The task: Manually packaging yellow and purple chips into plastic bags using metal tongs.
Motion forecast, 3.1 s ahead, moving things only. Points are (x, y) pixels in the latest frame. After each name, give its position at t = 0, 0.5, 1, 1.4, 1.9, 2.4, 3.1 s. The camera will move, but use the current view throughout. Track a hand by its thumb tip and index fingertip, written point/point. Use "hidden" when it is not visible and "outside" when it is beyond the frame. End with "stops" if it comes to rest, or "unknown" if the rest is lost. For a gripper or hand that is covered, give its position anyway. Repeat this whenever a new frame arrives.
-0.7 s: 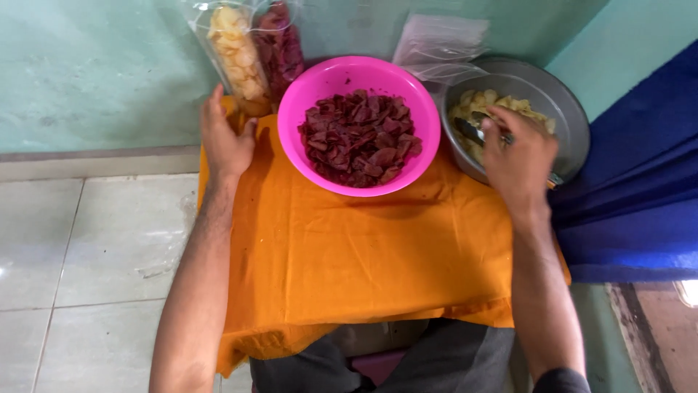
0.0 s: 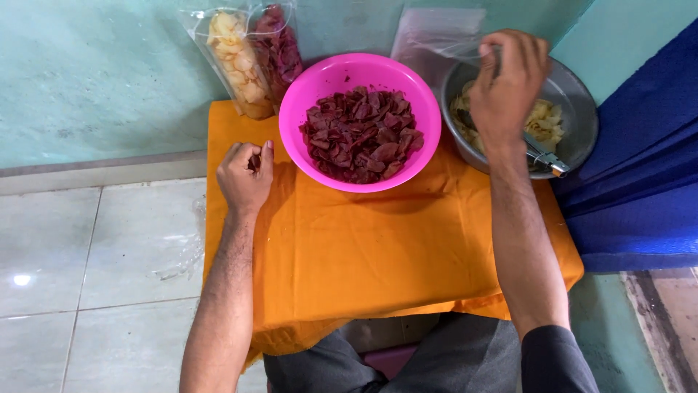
clear plastic zip bag: (453, 49) (379, 96) (344, 123) (329, 118) (337, 120) (325, 125) (336, 131)
left hand: (269, 142)/(259, 163) (258, 146)/(260, 134) (291, 149)/(268, 141) (277, 145)/(252, 133) (288, 149)/(272, 133) (276, 145)/(271, 144) (275, 151)/(270, 149)
right hand: (488, 43)/(485, 45) (468, 83)/(464, 79) (407, 119)/(409, 108) (405, 129)/(396, 117) (406, 129)/(421, 118) (387, 138)/(392, 135) (405, 140)/(410, 147)

